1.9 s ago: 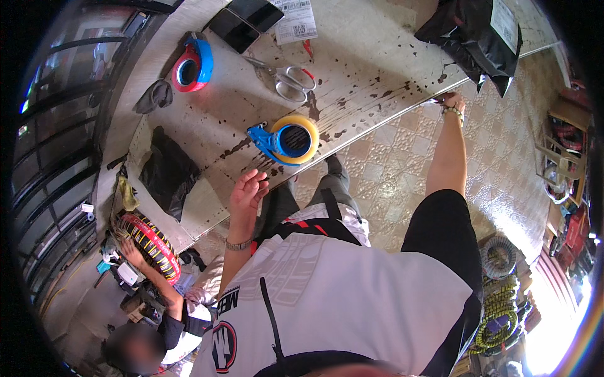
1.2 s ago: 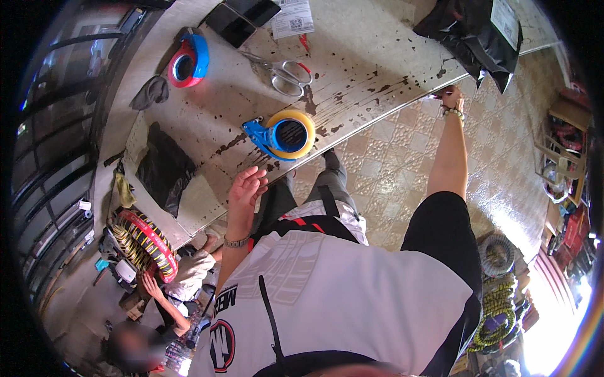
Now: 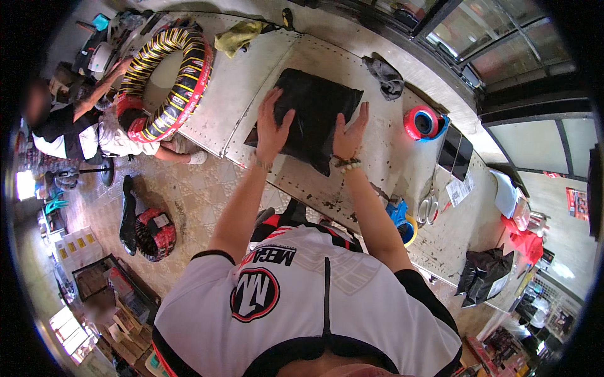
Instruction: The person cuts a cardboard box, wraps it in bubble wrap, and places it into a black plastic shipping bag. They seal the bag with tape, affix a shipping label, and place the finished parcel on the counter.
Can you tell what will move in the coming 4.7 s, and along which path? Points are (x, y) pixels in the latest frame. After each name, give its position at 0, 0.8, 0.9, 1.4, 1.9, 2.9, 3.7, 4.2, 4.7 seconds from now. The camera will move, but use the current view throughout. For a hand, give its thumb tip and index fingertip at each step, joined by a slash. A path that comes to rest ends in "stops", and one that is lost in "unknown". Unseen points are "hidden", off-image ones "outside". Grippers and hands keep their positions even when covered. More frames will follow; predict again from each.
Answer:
black plastic shipping bag: (309, 117) (314, 148) (317, 147) (312, 149) stops
white printed shipping label: (460, 189) (460, 189) (460, 187) (457, 194) (355, 195) (345, 225) (337, 208) (325, 149) (325, 143)
left hand: (290, 114)/(274, 97) (315, 159)/(297, 132) (334, 172)/(328, 143) (352, 204)/(362, 190) (353, 188)/(350, 156) (329, 193)/(335, 195) (325, 179)/(328, 171) (304, 179)/(304, 168) (302, 186)/(304, 167)
right hand: (337, 115)/(361, 105) (426, 169)/(442, 170) (454, 179)/(467, 195) (451, 201)/(458, 206) (370, 216)/(372, 191) (341, 198)/(349, 188) (340, 175)/(342, 169) (339, 117)/(342, 116) (333, 120)/(341, 115)

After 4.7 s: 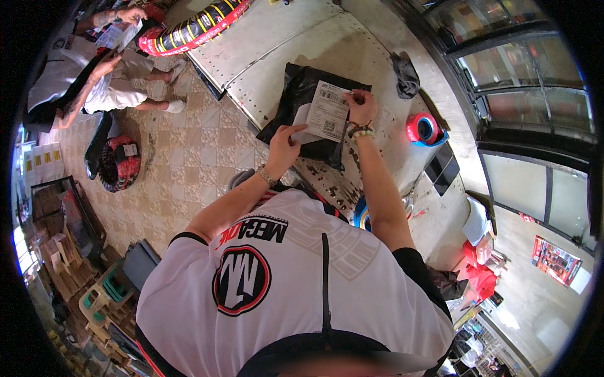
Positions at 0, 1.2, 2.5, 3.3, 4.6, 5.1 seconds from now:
white printed shipping label: (329, 111) (328, 111) (340, 104) stops
white label backing paper: (302, 124) (232, 124) hidden hidden hidden hidden
left hand: (295, 142)/(304, 125) (228, 141)/(227, 122) (283, 94)/(280, 76) outside (363, 72)/(372, 61) (357, 110)/(373, 96)
right hand: (345, 94)/(353, 93) (320, 122)/(327, 92) (401, 258)/(404, 266) (431, 202)/(450, 216) (317, 106)/(339, 86) (294, 151)/(299, 131)

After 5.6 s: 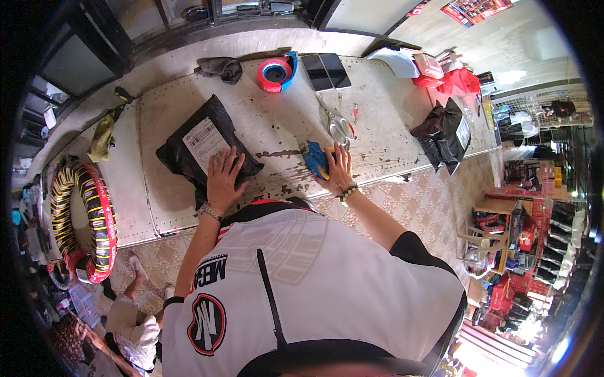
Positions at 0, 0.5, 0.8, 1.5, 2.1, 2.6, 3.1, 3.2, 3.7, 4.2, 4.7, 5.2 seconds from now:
blue dispenser with clear tape: (318, 161) (356, 163) (387, 149) (377, 91) (374, 70) stops
left hand: (246, 182)/(244, 154) (243, 179)/(244, 154) (243, 179)/(244, 154) (213, 180)/(209, 166) (216, 180)/(214, 170) (217, 177)/(212, 171) stops
right hand: (313, 177)/(326, 146) (357, 179)/(359, 151) (379, 161)/(396, 144) (369, 99)/(394, 91) (275, 79)/(295, 74) (331, 80)/(348, 70) (324, 81)/(348, 72) (324, 80)/(349, 74) (324, 83)/(348, 78) (335, 79)/(351, 78) (299, 77)/(324, 65) (299, 76)/(322, 65)

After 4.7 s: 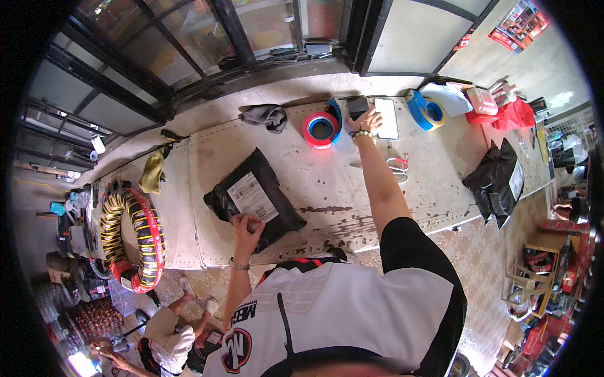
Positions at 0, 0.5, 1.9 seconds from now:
left hand: (262, 225)/(255, 221) (262, 224)/(257, 220) (167, 247)/(162, 245)
right hand: (348, 120)/(373, 107) (348, 119)/(371, 107) (304, 181)/(302, 174)

